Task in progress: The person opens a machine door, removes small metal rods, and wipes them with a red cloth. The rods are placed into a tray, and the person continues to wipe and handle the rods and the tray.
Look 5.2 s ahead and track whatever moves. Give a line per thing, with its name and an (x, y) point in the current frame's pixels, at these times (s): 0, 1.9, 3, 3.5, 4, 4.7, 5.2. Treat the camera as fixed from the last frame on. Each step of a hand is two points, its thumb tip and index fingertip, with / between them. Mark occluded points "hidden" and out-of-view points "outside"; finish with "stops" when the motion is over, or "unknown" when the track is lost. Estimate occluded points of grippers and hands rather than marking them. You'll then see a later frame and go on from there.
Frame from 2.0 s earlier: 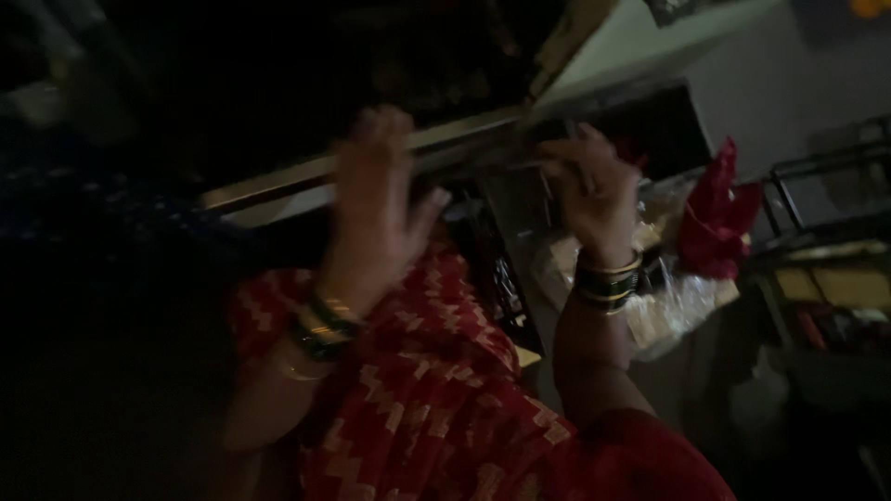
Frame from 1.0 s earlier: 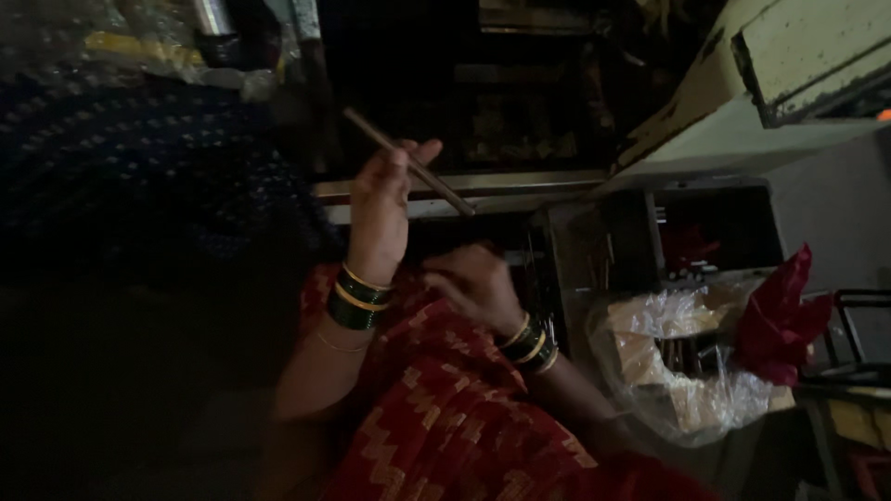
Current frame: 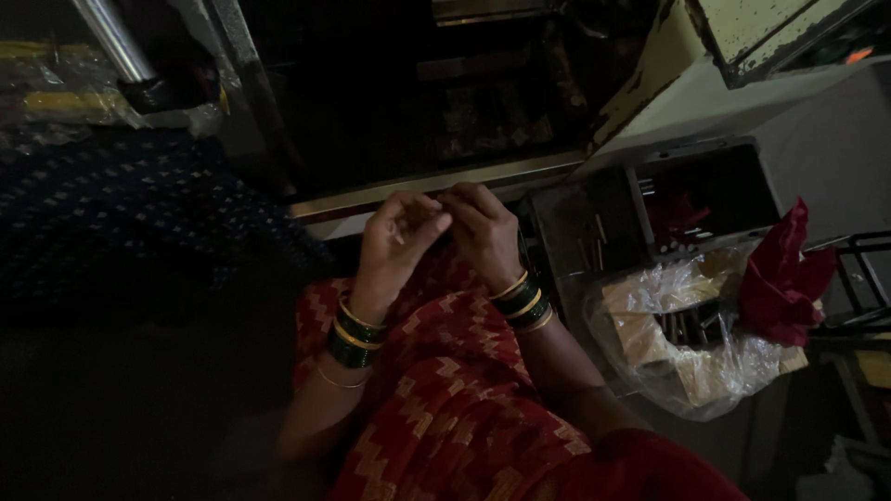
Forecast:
sliding machine door with steel handle: (84, 70) outside outside outside outside outside outside
dull metal rod: (437, 212) hidden outside outside outside outside outside
left hand: (437, 218)/(434, 209) outside outside outside outside outside outside

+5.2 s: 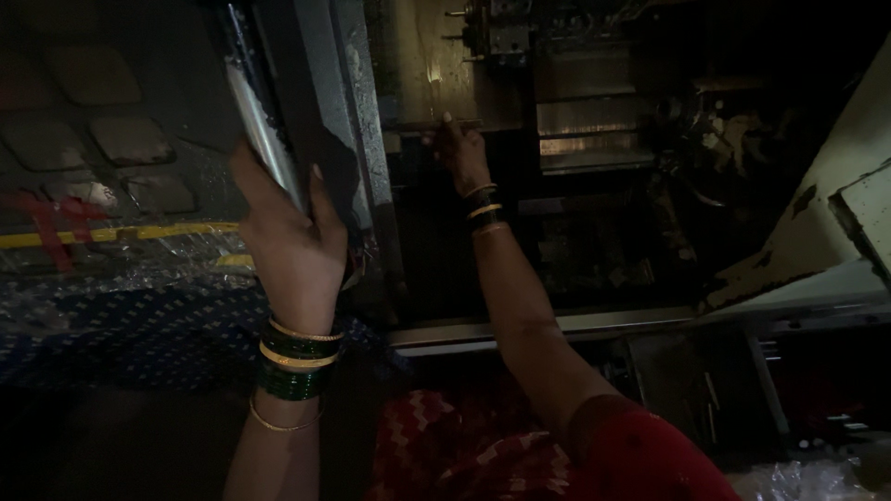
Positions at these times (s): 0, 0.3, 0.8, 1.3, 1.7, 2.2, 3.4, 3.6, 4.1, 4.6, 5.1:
sliding machine door with steel handle: (167, 146) (170, 147) (134, 112) (146, 80) (186, 122) (258, 134) (561, 102) (563, 94) (569, 82) (575, 93) (577, 97)
left hand: (312, 172)/(250, 130) (310, 169)/(249, 128) (306, 165)/(248, 125) (300, 132)/(236, 88) (305, 138)/(296, 133) (369, 133)/(351, 132) (816, 145)/(789, 91) (818, 146)/(790, 92) (822, 146)/(798, 106) (812, 151)/(783, 112) (808, 160)/(785, 133)
right hand: (445, 112)/(432, 129) (445, 110)/(431, 125) (432, 97)/(429, 117) (472, 156)/(463, 172) (713, 235)/(714, 210) (829, 365)/(830, 351) (878, 319)/outside (885, 318)/outside outside outside outside

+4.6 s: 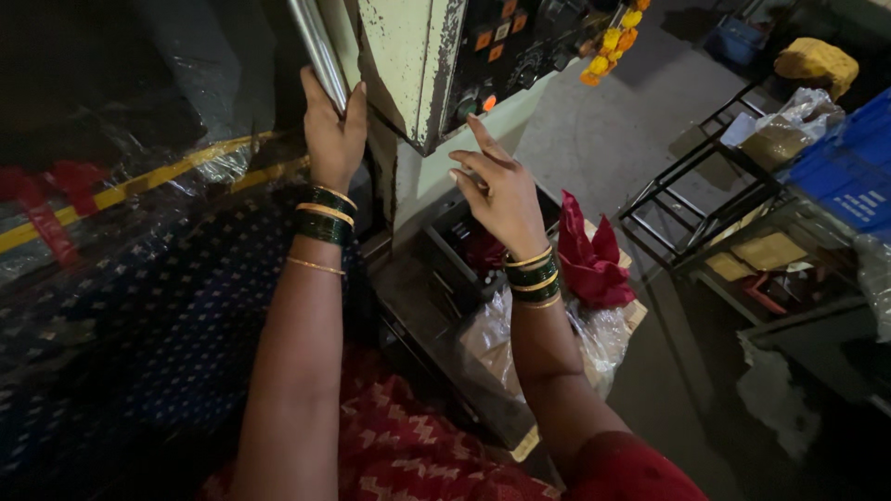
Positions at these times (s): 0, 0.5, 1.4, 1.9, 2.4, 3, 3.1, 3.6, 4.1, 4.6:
sliding machine door with steel handle: (167, 104) (168, 108) (261, 168) stops
large red cloth: (590, 257) (590, 257) (590, 257) (589, 255) (593, 280) (479, 345) (457, 342) (466, 329) (587, 322) (598, 276)
left hand: (359, 85)/(325, 62) (356, 93)/(335, 78) (435, 358)/(445, 354) (439, 376)/(449, 369) (478, 393)/(484, 373) (427, 352)/(448, 351) (414, 347)/(430, 342) (421, 344)/(450, 334) (511, 403)/(531, 405) (487, 386)/(503, 393)
right hand: (456, 175)/(456, 160) (453, 175)/(451, 155) (521, 321)/(534, 285) (557, 293)/(588, 262) (623, 308)/(629, 307) (450, 368)/(445, 357) (433, 384)/(426, 375) (444, 376)/(452, 346) (574, 313)/(601, 309) (557, 261)/(573, 245)

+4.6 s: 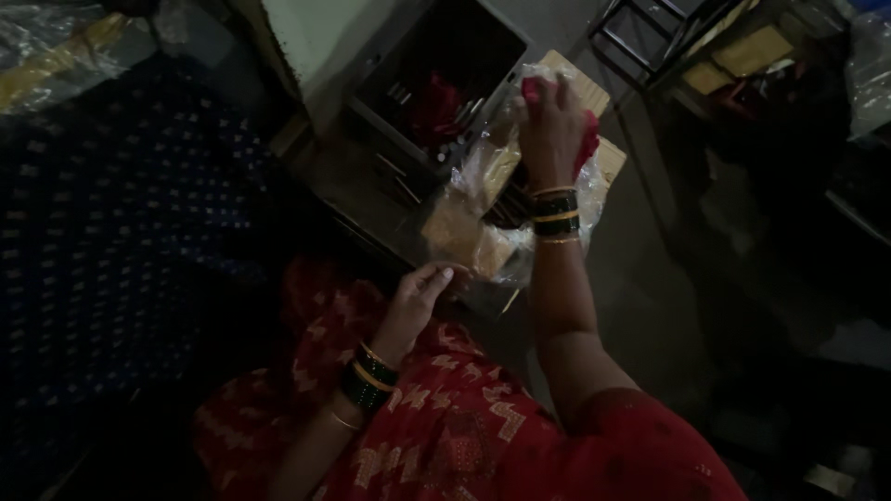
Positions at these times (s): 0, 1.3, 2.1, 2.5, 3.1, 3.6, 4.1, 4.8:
large red cloth: (564, 118) (562, 137) stops
small red rag: (434, 109) (470, 60) (469, 57) (476, 45) (480, 59) (392, 199) (351, 222) (311, 243)
shiny metal rod: hidden hidden hidden hidden (381, 162) (386, 179) (381, 216) (353, 226)
left hand: (450, 270)/(468, 272) (426, 137)/(427, 134) (434, 142)/(430, 130) (445, 99)/(447, 112) (366, 206)/(379, 207) (385, 234)/(393, 229) (379, 278)/(383, 271) (358, 289)/(353, 301)
right hand: (515, 105)/(532, 80) (480, 72)/(485, 62) (480, 71)/(484, 61) (492, 56)/(492, 45) (503, 59)/(493, 45) (414, 210)/(408, 197) (377, 220)/(366, 211) (341, 230)/(329, 231)

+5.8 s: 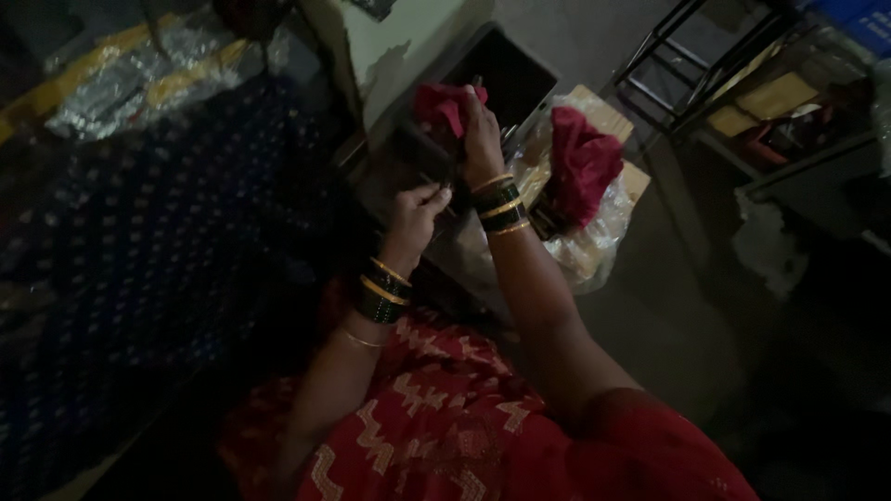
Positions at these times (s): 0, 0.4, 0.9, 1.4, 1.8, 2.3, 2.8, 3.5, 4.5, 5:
small red rag: (445, 107) (501, 63) (462, 94) (463, 92) (446, 102) (486, 119) (471, 167) (479, 227) (501, 167) (469, 155)
shiny metal rod: (461, 136) (483, 139) (469, 111) (483, 93) (471, 79) (496, 89) (476, 139) (458, 173) (484, 144) hidden
left hand: (447, 189)/(448, 194) (462, 189)/(473, 188) (463, 160)/(465, 160) (466, 168)/(466, 152) (460, 129)/(448, 99) (446, 147)/(453, 131) (462, 105)/(469, 119) (432, 126)/(431, 127) (436, 172)/(440, 168) (442, 223)/(453, 215)
right hand: (474, 89)/(449, 95) (528, 47)/(499, 56) (491, 68)/(468, 76) (490, 73)/(472, 74) (467, 81)/(455, 72) (491, 96)/(493, 91) (473, 150)/(476, 140) (472, 212)/(479, 203) (511, 137)/(498, 138) (455, 134)/(455, 136)

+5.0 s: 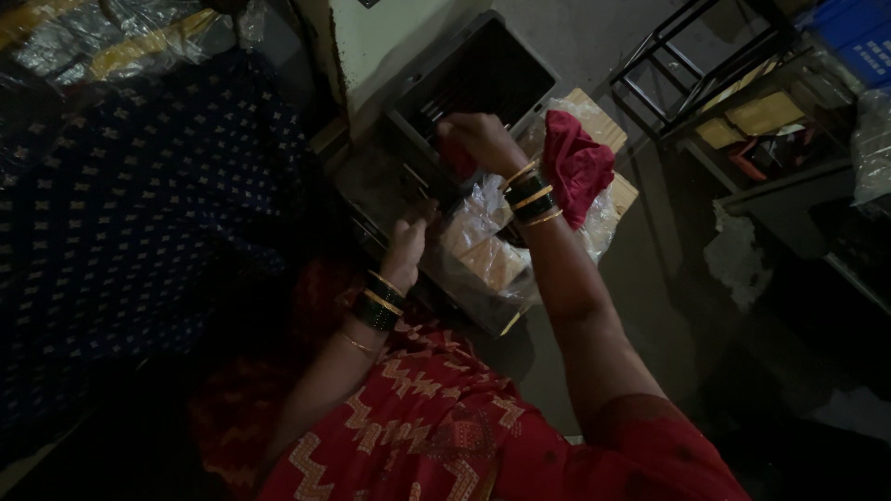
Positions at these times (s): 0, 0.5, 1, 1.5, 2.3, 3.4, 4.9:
small red rag: (458, 150) (469, 162) (492, 149) (544, 204) (447, 256) (480, 180) (507, 98)
left hand: (424, 218)/(437, 210) (433, 228)/(448, 222) (430, 233)/(446, 225) (444, 240)/(458, 237) (433, 266)/(443, 266) (452, 206)/(463, 196) (421, 167)/(420, 156)
right hand: (444, 127)/(445, 128) (459, 142)/(457, 142) (493, 119)/(485, 120) (571, 167)/(559, 168) (446, 231)/(441, 225) (480, 197)/(484, 166) (507, 115)/(514, 92)

